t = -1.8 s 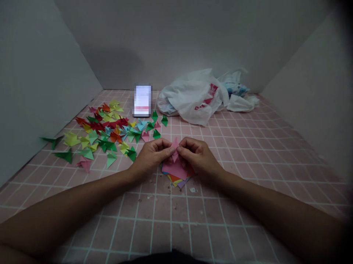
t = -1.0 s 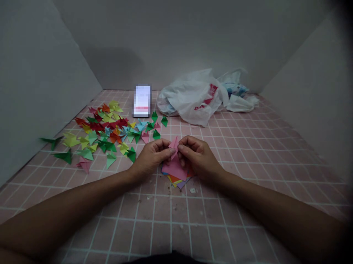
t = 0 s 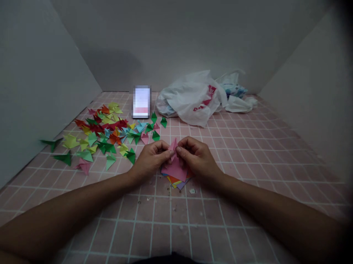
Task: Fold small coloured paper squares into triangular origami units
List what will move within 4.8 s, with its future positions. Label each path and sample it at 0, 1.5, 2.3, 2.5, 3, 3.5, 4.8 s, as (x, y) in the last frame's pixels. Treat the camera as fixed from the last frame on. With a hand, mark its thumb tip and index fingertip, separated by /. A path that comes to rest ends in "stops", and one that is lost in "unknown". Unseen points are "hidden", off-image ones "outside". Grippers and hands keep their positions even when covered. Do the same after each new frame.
folded pink origami paper: (174, 149) (176, 151) (177, 150) (176, 150) (179, 155) (175, 150) (173, 145)
left hand: (177, 151)/(171, 154) (172, 156)/(171, 161) (169, 154)/(173, 158) (170, 154)/(173, 158) (172, 156)/(174, 161) (176, 149)/(171, 152) (174, 146)/(173, 146)
right hand: (175, 148)/(180, 151) (177, 153)/(177, 150) (180, 155)/(178, 147) (177, 155)/(178, 147) (180, 157)/(178, 150) (179, 148)/(181, 142) (181, 148)/(175, 151)

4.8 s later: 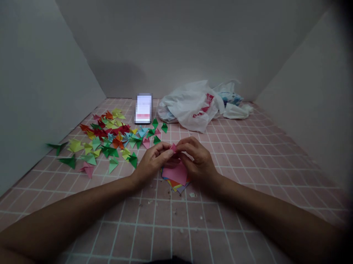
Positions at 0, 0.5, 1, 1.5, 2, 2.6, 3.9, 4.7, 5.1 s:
folded pink origami paper: (174, 150) (173, 151) (170, 152) (171, 151) (171, 152) (172, 148) (173, 158) stops
left hand: (175, 151)/(174, 151) (173, 152)/(175, 155) (169, 148)/(172, 152) (168, 148)/(170, 156) (168, 148)/(171, 155) (174, 150)/(174, 148) (176, 159)/(173, 149) (176, 154)/(172, 156) (177, 154)/(173, 158)
right hand: (181, 152)/(175, 156) (180, 154)/(173, 158) (177, 155)/(172, 160) (175, 155)/(168, 156) (172, 157)/(171, 158) (175, 156)/(172, 157) (175, 156)/(176, 158) (174, 155)/(179, 158) (174, 154)/(179, 156)

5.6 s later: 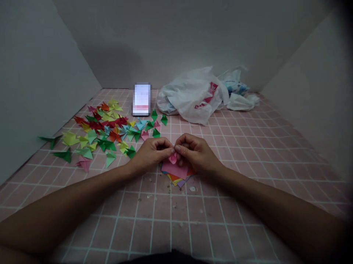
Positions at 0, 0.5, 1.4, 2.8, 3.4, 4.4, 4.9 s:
folded pink origami paper: (173, 157) (177, 161) (170, 147) (175, 146) (175, 148) (174, 151) (174, 151)
left hand: (177, 151)/(173, 155) (177, 156)/(174, 159) (168, 145)/(164, 144) (176, 146)/(171, 142) (175, 145)/(173, 146) (175, 149)/(172, 147) (176, 147)/(171, 149)

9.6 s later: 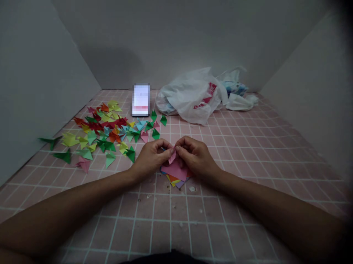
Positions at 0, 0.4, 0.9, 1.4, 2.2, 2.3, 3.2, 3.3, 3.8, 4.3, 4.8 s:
folded pink origami paper: (172, 156) (172, 158) (173, 157) (172, 158) (173, 154) (173, 154) (173, 150) (172, 149) (172, 152) (170, 150) (174, 142)
left hand: (176, 150)/(173, 153) (176, 152)/(172, 155) (176, 152)/(173, 154) (177, 152)/(173, 155) (174, 150)/(172, 150) (173, 149)/(171, 149) (174, 150)/(170, 142) (173, 150)/(171, 140) (176, 155)/(176, 136) (176, 150)/(169, 131) (175, 148)/(171, 142)

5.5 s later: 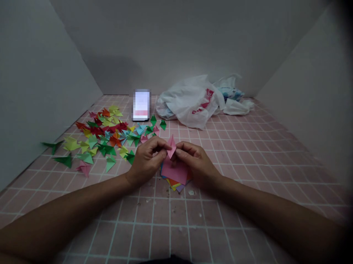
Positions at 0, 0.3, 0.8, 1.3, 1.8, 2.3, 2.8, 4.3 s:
left hand: (164, 151)/(170, 151) (169, 148)/(169, 145) (173, 149)/(169, 154) (171, 146)/(169, 154) (173, 148)/(168, 155) (174, 148)/(168, 156) (172, 146)/(167, 155) (175, 150)/(169, 156)
right hand: (173, 151)/(173, 156) (173, 148)/(176, 155) (172, 150)/(176, 155) (172, 149)/(175, 156) (173, 148)/(176, 157) (173, 148)/(176, 156) (174, 148)/(175, 156) (173, 150)/(180, 158)

